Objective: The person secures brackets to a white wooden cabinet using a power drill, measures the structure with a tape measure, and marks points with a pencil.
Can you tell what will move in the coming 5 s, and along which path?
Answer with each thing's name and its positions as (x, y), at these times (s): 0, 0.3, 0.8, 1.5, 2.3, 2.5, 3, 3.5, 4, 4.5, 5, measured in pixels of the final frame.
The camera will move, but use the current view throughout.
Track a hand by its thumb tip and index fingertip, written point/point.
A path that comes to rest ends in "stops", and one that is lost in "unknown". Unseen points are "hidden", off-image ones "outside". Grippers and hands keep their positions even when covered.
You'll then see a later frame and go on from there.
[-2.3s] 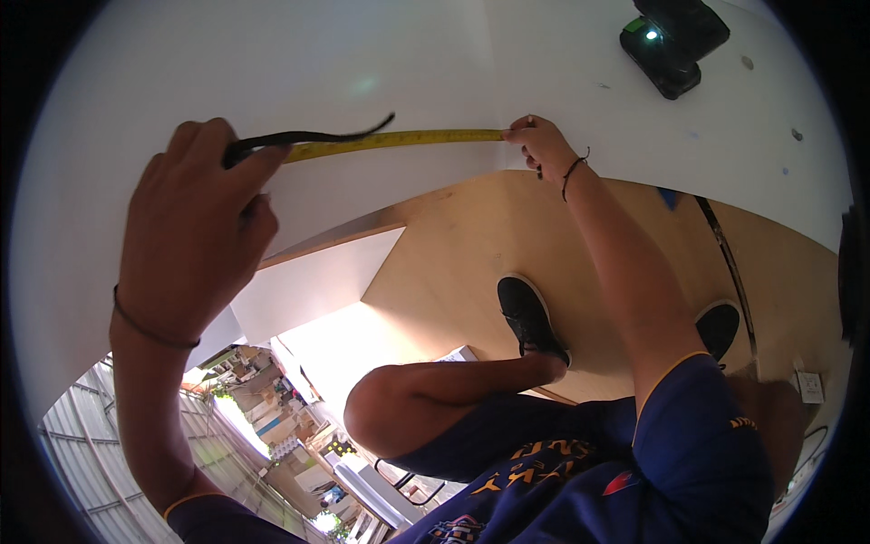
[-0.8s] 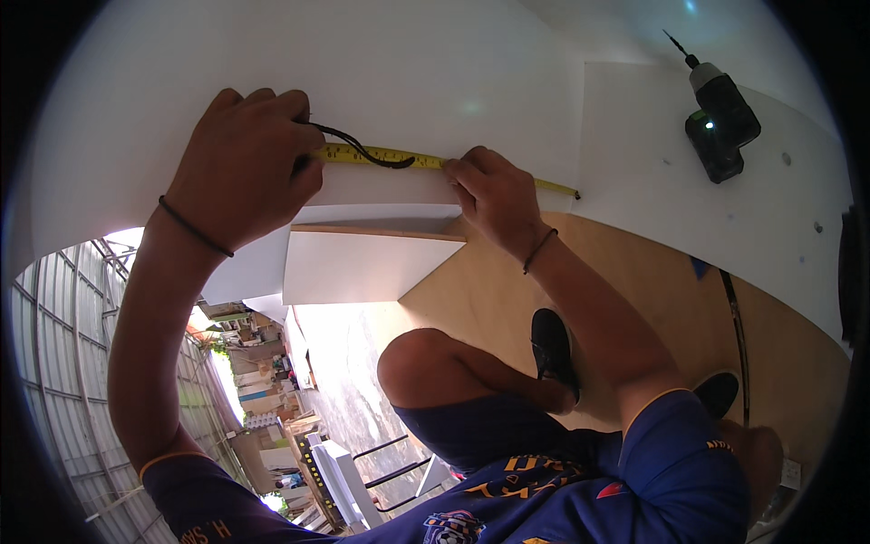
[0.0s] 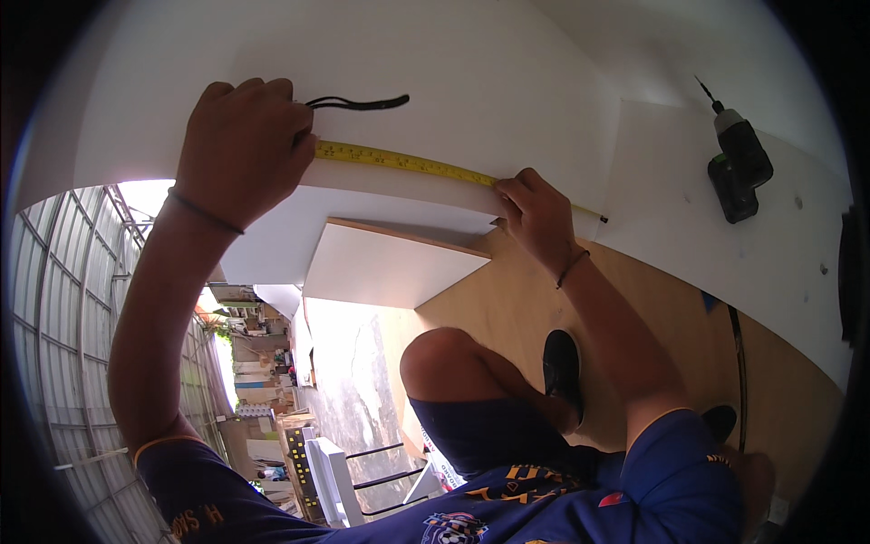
black tape measure with yellow blade: (315, 148) (285, 126) (269, 141) (273, 146) (287, 141) (285, 147) (289, 145) (289, 144) (248, 146) (268, 144) (274, 130)
black pencil: hidden hidden hidden hidden (481, 141) (439, 127) (360, 87) (355, 96) (325, 113) (320, 114) (356, 98)
left hand: (300, 130)/(289, 130) (270, 103)/(264, 98) (242, 150)/(250, 139) (243, 157)/(261, 137) (255, 158)/(261, 145) (254, 154)/(263, 147) (251, 152)/(270, 147) (256, 154)/(248, 164) (239, 149)/(268, 133) (230, 147)/(261, 134) (242, 140)/(270, 125)
right hand: (503, 196)/(500, 192) (504, 194)/(500, 191) (502, 201)/(501, 198) (499, 205)/(497, 200) (484, 140)/(460, 96) (432, 117)/(403, 79) (317, 114)/(313, 105) (311, 127)/(311, 119) (293, 136)/(295, 124) (292, 136)/(295, 124) (314, 115)/(313, 104)

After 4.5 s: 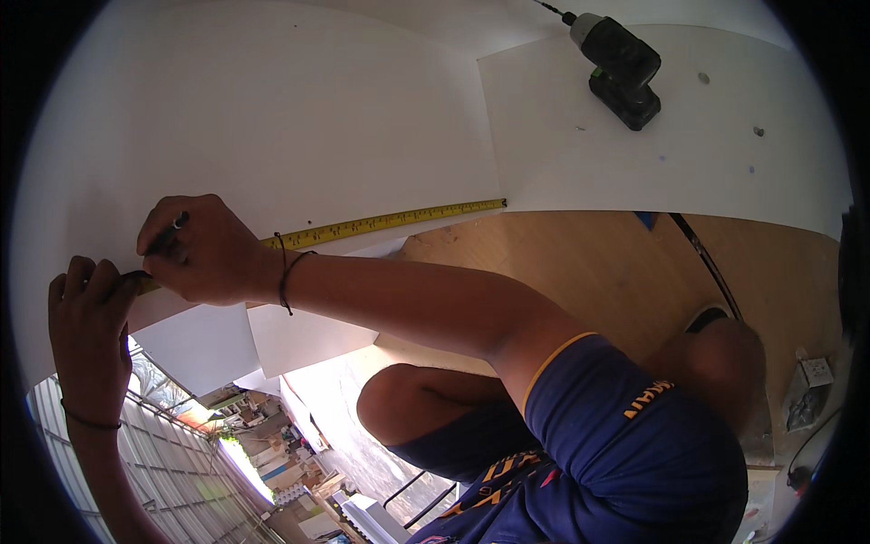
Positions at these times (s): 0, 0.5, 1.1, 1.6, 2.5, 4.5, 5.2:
black tape measure with yellow blade: (141, 283) (137, 271) (157, 269) (163, 267) (163, 265) (232, 76) (149, 52)
black pencil: (167, 234) (187, 204) (189, 207) (190, 210) (191, 209) hidden (253, 24)
left hand: (114, 302)/(131, 278) (117, 294)/(131, 269) (131, 300)/(138, 281) stops
right hand: (154, 268)/(151, 256) (161, 240)/(155, 230) (167, 253)/(166, 247) (169, 253)/(169, 247) (170, 255)/(172, 247) (199, 15)/(206, 13) (218, 26)/(201, 29)

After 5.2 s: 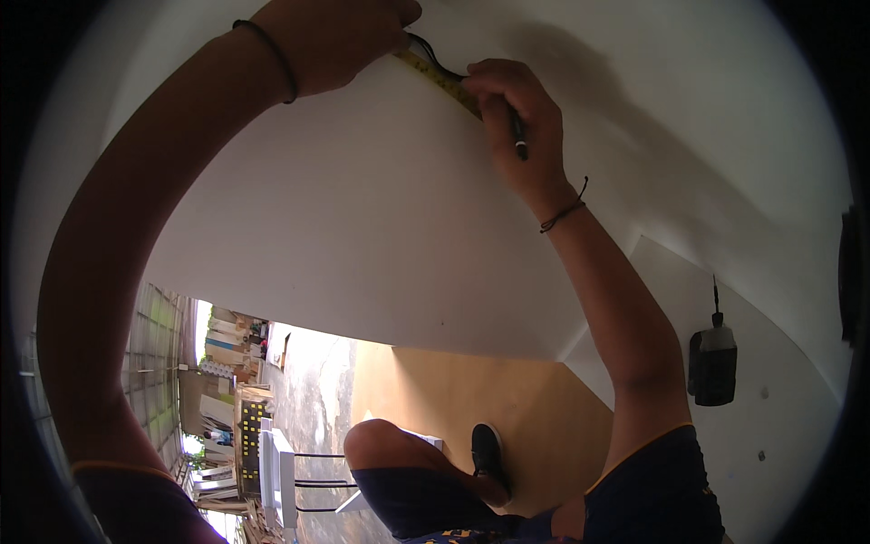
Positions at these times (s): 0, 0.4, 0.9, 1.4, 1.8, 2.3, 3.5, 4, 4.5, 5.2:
black tape measure with yellow blade: (406, 53) (409, 43) (404, 41) (386, 34) (383, 32) (385, 25) (386, 30) (392, 36) stops
black pencil: (518, 129) (527, 100) (515, 45) (466, 61) (457, 64) (461, 59) (460, 65) (465, 69) (483, 31) (465, 35)
left hand: (376, 45)/(381, 50) (380, 36)/(382, 40) (368, 27)/(375, 32) (357, 18)/(361, 27) (352, 22)/(367, 24) (350, 18)/(366, 19) (355, 20)/(364, 25) (370, 24)/(377, 30) (371, 27)/(372, 36) (369, 27)/(379, 36)
right hand: (488, 92)/(472, 83) (490, 73)/(481, 59) (462, 27)/(456, 29) (441, 45)/(450, 34) (436, 47)/(440, 34) (438, 45)/(443, 31) (438, 51)/(442, 41) (443, 51)/(447, 42) (440, 30)/(440, 26) (429, 39)/(429, 37)

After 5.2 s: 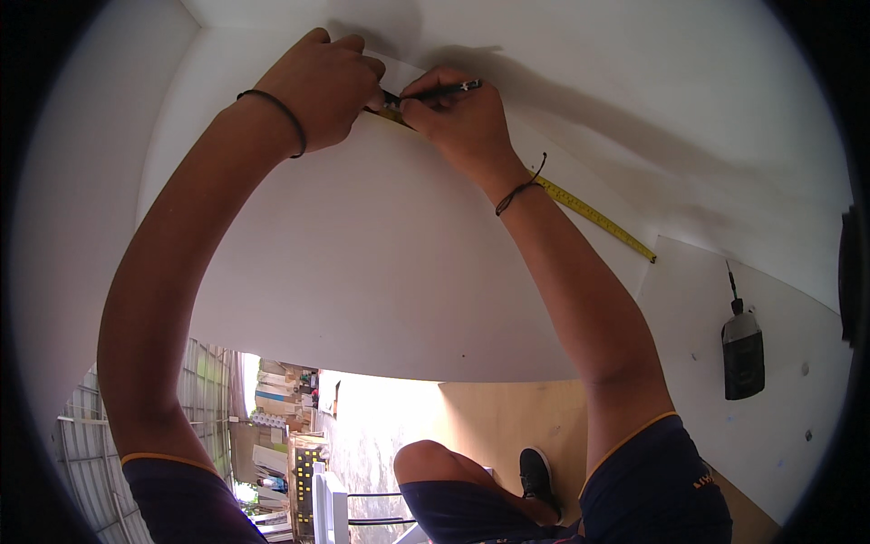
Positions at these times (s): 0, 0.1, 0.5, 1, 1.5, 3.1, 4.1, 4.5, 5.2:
black tape measure with yellow blade: (378, 110) (377, 110) (378, 109) (377, 110) (379, 110) (371, 399) hidden hidden hidden
black pencil: (438, 92) (437, 92) (438, 93) (437, 90) (456, 81) (435, 416) hidden hidden hidden
left hand: (350, 105)/(362, 110) (351, 105)/(362, 111) (353, 103)/(362, 112) (350, 104)/(357, 112) (351, 108)/(358, 114) (423, 389)/(345, 346) unknown
right hand: (406, 105)/(406, 102) (405, 107)/(407, 102) (405, 107)/(408, 102) (404, 105)/(406, 102) (413, 92)/(413, 88) (413, 445)/(433, 434) unknown

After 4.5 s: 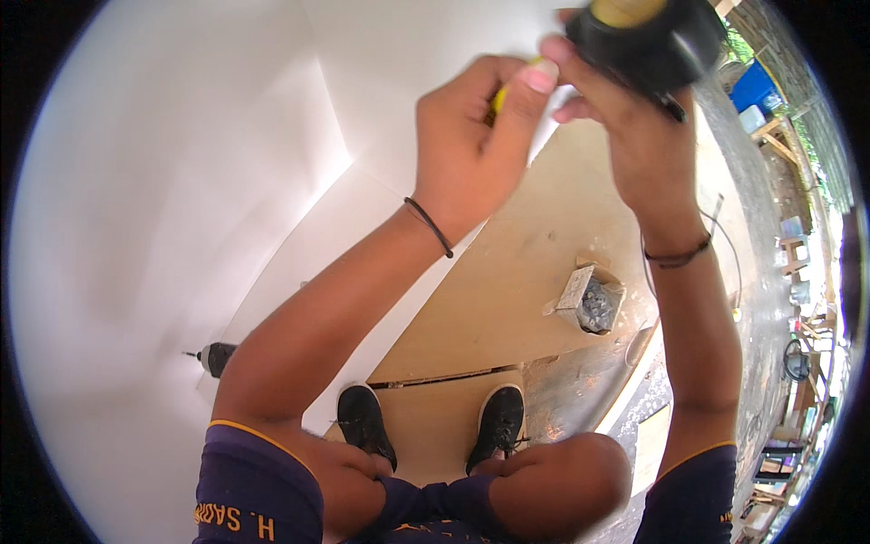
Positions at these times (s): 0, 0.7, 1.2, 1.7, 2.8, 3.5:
black tape measure with yellow blade: (644, 38) hidden hidden (661, 12) hidden hidden
black pencil: (667, 105) hidden (771, 43) (726, 49) hidden hidden
left hand: (555, 85)/(532, 93) (581, 71)/(577, 79) (583, 67)/(573, 51) (606, 28)/(617, 13) outside outside

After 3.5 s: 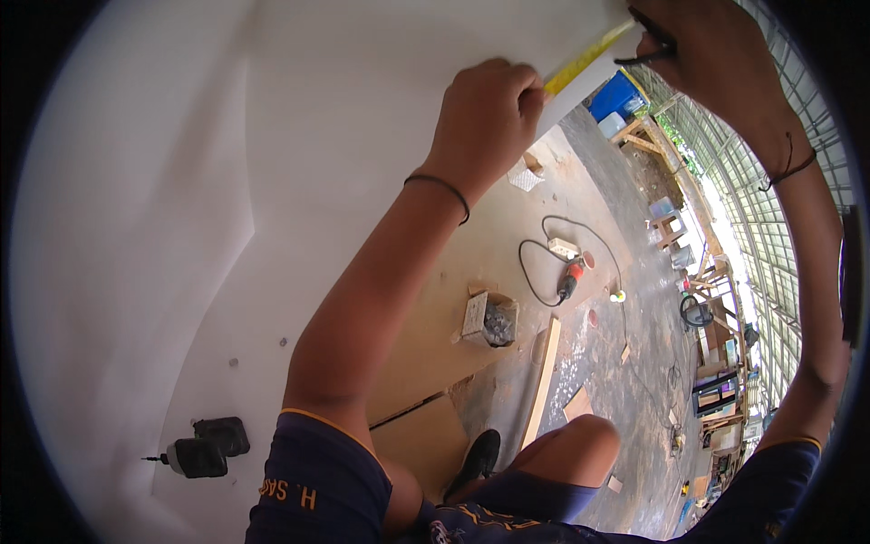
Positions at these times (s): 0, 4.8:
black tape measure with yellow blade: (655, 30) (487, 139)
left hand: (540, 91)/(531, 95) (591, 33)/(574, 32)

